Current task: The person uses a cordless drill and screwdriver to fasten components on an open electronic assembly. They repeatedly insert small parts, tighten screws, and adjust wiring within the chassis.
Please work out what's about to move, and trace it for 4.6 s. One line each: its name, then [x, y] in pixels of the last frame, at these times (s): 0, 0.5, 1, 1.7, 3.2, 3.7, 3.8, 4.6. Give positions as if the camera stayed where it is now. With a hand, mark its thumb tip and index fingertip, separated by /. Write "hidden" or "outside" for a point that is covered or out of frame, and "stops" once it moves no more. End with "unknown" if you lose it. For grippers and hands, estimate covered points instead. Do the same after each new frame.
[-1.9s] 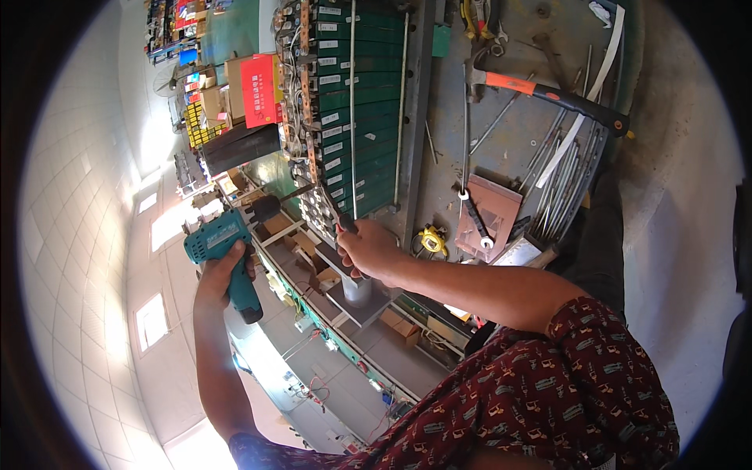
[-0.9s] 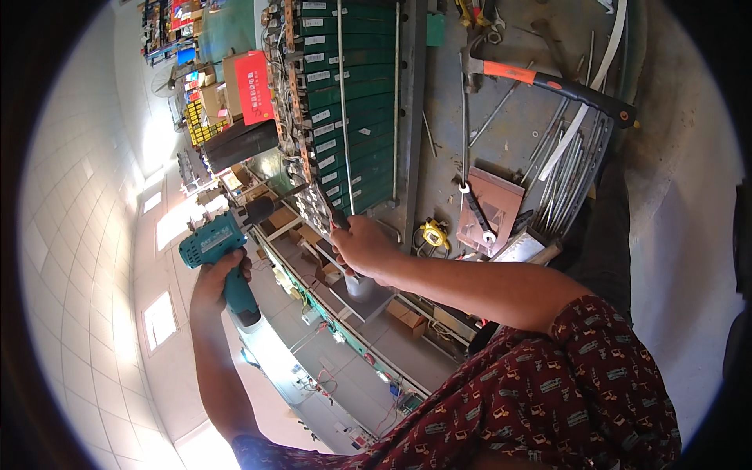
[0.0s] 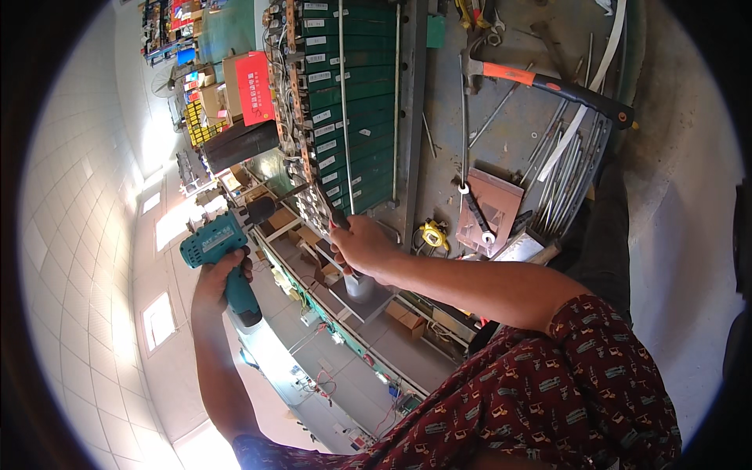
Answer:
teal cordless drill: [217, 243] [217, 241] [220, 243] [221, 244] [479, 270] [506, 224] [506, 223] [552, 169]
red-handled long-nose pliers: [337, 217] [338, 218] [340, 218] [342, 217] [522, 140] [559, 189] [564, 189] outside
left hand: [240, 252]/[244, 249] [236, 245]/[243, 246] [237, 245]/[241, 249] [244, 246]/[246, 248] [492, 289]/[473, 275] [498, 251]/[484, 229] [497, 252]/[483, 228] [564, 208]/[529, 182]
right hand: [329, 234]/[333, 239] [331, 235]/[334, 242] [334, 235]/[337, 241] [339, 233]/[341, 238] [535, 159]/[541, 156] [565, 209]/[573, 206] [569, 212]/[576, 209] outside

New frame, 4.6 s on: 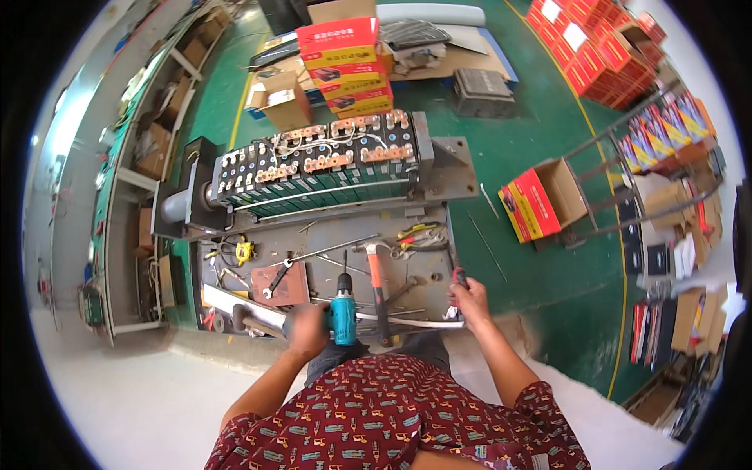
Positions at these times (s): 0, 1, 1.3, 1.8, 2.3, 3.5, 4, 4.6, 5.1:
teal cordless drill: [342, 315] [424, 267] [433, 260] [438, 262] [445, 251] stops
red-handled long-nose pliers: [458, 275] [573, 312] [593, 208] [518, 127] [440, 64] [383, 279] [360, 245] stops
copper busbar with white wire: hidden hidden hidden hidden hidden hidden [306, 162] [300, 136] [286, 124]
left hand: [326, 332]/[326, 305] [421, 290]/[403, 277] [435, 281]/[416, 276] [447, 279]/[424, 275] [428, 127]/[419, 131] [374, 291]/[364, 303] [325, 121]/[322, 137] [312, 149]/[317, 164] [294, 132]/[289, 143]
right hand: [452, 285]/[452, 285] [572, 317]/[573, 318] [592, 210]/[592, 212] [528, 129]/[526, 132] [460, 56]/[454, 61] [322, 115]/[322, 124] [309, 162]/[309, 171] [302, 131]/[300, 141] [286, 118]/[289, 129]

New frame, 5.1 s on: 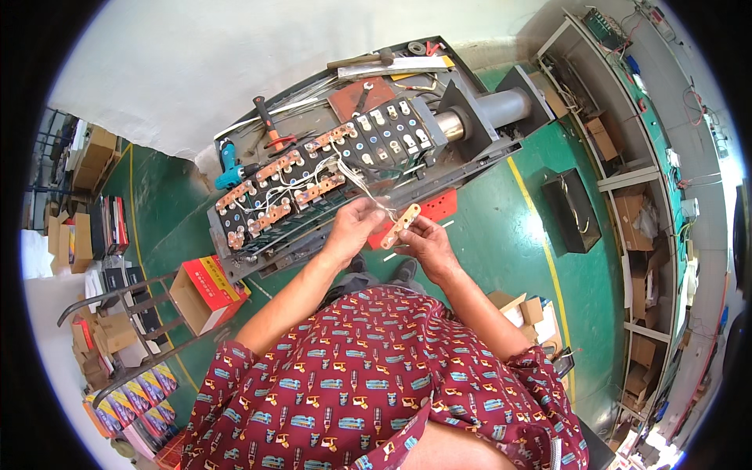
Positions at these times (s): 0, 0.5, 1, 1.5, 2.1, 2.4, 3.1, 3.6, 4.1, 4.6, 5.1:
copper busbar with white wire: [401, 226] [405, 224] [419, 201] [420, 202] [352, 233] [293, 199] [306, 123] [344, 118] [332, 106] [350, 110] [346, 98]
copper busbar with black cable: hidden hidden hidden hidden hidden hidden [372, 172] [352, 141] [335, 115] [347, 126] [356, 137]
left hand: [380, 214]/[386, 203] [386, 229]/[392, 217] [386, 216]/[390, 207] [372, 216]/[370, 202] [355, 231]/[355, 213] [304, 183]/[324, 180] [331, 125]/[340, 132] [343, 127]/[342, 119] [333, 112]/[336, 106] [351, 115]/[355, 114] [349, 107]/[355, 99]
right hand: [402, 231]/[397, 221] [407, 225]/[398, 216] [422, 205]/[412, 193] [421, 207]/[413, 193] [388, 216]/[385, 206] [387, 187]/[396, 175] [397, 150]/[399, 149] [387, 145]/[397, 137] [364, 197]/[373, 188] [367, 188]/[383, 199] [383, 120]/[382, 120]

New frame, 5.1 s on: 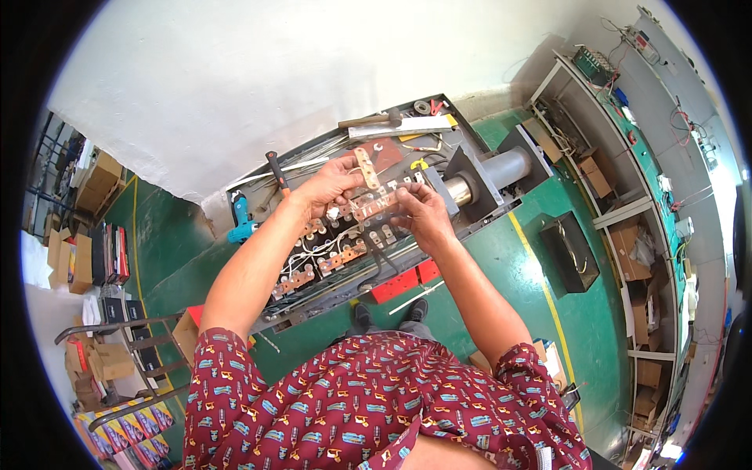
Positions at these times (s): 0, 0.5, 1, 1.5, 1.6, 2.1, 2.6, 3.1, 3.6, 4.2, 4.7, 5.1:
copper busbar with white wire: [367, 168] [360, 169] [363, 169] [364, 167] [363, 166] [364, 166] [370, 164] [393, 164] [396, 167] [399, 171] [398, 158] [396, 154]
copper busbar with black cable: [376, 207] [396, 222] [393, 223] [394, 230] [394, 230] [394, 231] [391, 231] [399, 227] stops
left hand: [370, 178]/[374, 169] [360, 180]/[365, 170] [364, 179]/[368, 168] [363, 178]/[368, 169] [362, 176]/[367, 168] [363, 168]/[368, 169] [371, 167]/[376, 167] [392, 169]/[393, 173] [383, 182]/[379, 177] [385, 176]/[382, 176] [391, 167]/[386, 167] [393, 172]/[393, 168]
right hand: [401, 191]/[399, 189] [410, 213]/[407, 200] [409, 218]/[407, 210] [411, 226]/[408, 211] [411, 227]/[408, 212] [411, 230]/[409, 216] [412, 231]/[406, 218] [397, 190]/[405, 170] [413, 171]/[411, 163] [412, 166]/[407, 162] [401, 159]/[403, 148] [397, 155]/[388, 150]

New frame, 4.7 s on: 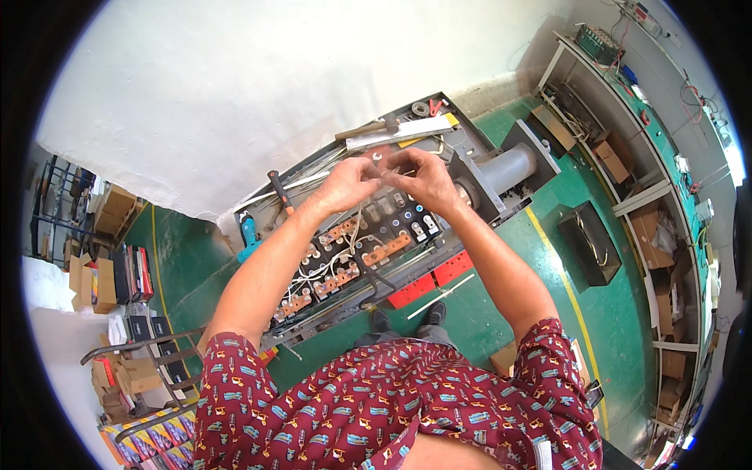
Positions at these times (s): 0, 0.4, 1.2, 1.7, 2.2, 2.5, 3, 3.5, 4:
copper busbar with white wire: [385, 174] [383, 170] [390, 191] [388, 195] [391, 196] [394, 194] [397, 191] [403, 193] [398, 187]
short copper terminal plate with wire: hidden hidden hidden hidden hidden [381, 225] [426, 220] [422, 228] [420, 229]
left hand: [380, 184]/[376, 183] [382, 189]/[383, 184] [382, 215]/[381, 200] [378, 226]/[378, 206] [383, 217]/[374, 213] [385, 202]/[381, 206] [385, 209]/[382, 199] [385, 208]/[383, 197] [382, 200]/[380, 193]
right hand: [387, 177]/[389, 163] [382, 172]/[376, 166] [399, 200]/[388, 196] [395, 199]/[382, 187] [381, 229]/[391, 214] [393, 224]/[395, 218] [430, 212]/[421, 210] [420, 230]/[428, 215] [420, 234]/[427, 220]

